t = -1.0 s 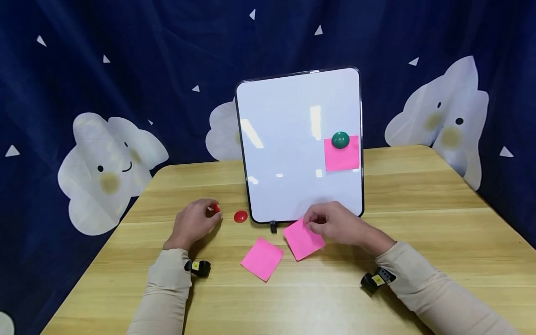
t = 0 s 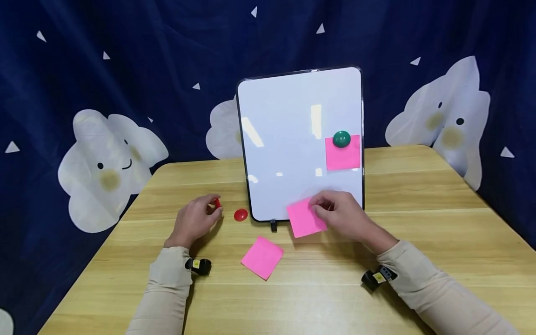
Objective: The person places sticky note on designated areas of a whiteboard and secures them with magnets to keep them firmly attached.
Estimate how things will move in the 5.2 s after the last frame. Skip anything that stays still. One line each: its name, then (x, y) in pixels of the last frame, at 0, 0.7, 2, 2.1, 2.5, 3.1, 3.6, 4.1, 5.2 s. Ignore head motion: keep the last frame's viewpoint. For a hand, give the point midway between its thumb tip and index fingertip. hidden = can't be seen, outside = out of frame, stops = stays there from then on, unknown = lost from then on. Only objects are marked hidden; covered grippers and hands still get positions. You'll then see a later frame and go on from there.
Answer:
pink sticky note: (307, 217) (306, 203) (310, 195) stops
round red magnet: (217, 203) (223, 199) (226, 197) (227, 197) (232, 195) (251, 185) (269, 178) (287, 176) (307, 184)
left hand: (218, 204) (224, 201) (227, 198) (228, 198) (233, 196) (253, 185) (271, 181) (287, 176) (308, 184)
right hand: (311, 210) (315, 199) (322, 190) stops

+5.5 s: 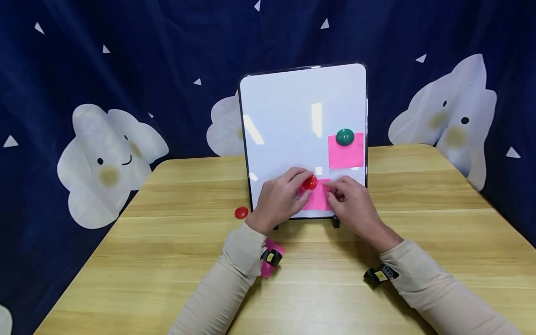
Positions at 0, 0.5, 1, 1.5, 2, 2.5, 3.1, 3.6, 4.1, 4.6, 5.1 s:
left hand: (311, 184) (313, 185) (315, 185) (317, 185) (317, 185) (317, 186) (294, 192) (258, 199) (237, 200) (237, 208) (240, 214)
right hand: (325, 191) (325, 191) (325, 190) (325, 190) (326, 191) (327, 191) (322, 194) (300, 205) (275, 224) (263, 241) (261, 251)

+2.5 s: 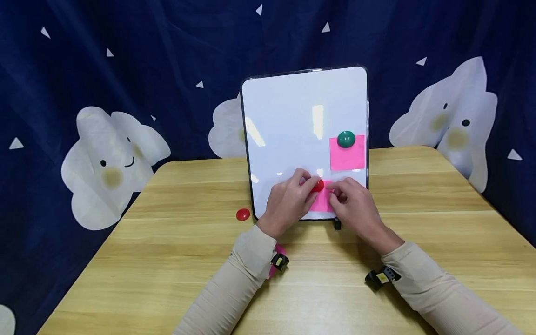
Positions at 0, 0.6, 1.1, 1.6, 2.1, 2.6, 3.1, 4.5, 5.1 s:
left hand: (318, 187) (296, 194) (259, 201) (239, 201) (239, 210) (242, 216) (242, 218) (239, 220) (235, 223)
right hand: (328, 192) (324, 196) (302, 206) (277, 225) (264, 242) (262, 252) (266, 251) (269, 252) (279, 246)

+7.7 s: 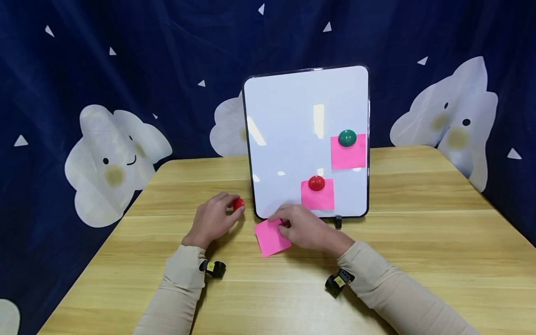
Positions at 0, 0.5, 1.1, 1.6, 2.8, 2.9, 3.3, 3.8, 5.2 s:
pink sticky note: (272, 236) (272, 232) (273, 230) (275, 219) (276, 186) (275, 184) (275, 173) (276, 163) (271, 160)
round red magnet: (238, 204) (238, 203) (238, 200) (238, 185) (236, 161) (238, 162) (243, 165) stops
left hand: (239, 204) (239, 204) (239, 202) (240, 185) (237, 162) (239, 162) (245, 165) stops
right hand: (270, 227) (271, 223) (271, 220) (273, 208) (274, 173) (275, 172) (279, 163) (279, 156) (276, 157)

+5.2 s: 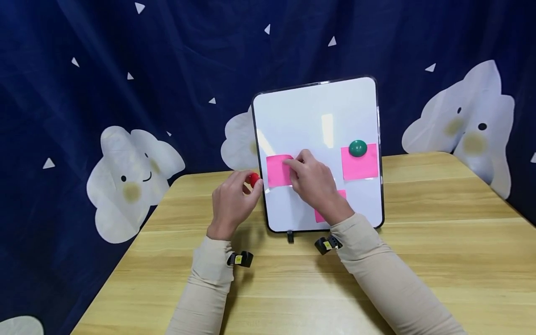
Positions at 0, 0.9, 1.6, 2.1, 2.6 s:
round red magnet: (254, 180) (262, 167) (274, 159) (279, 156) (279, 156)
left hand: (256, 179) (263, 165) (275, 155) stops

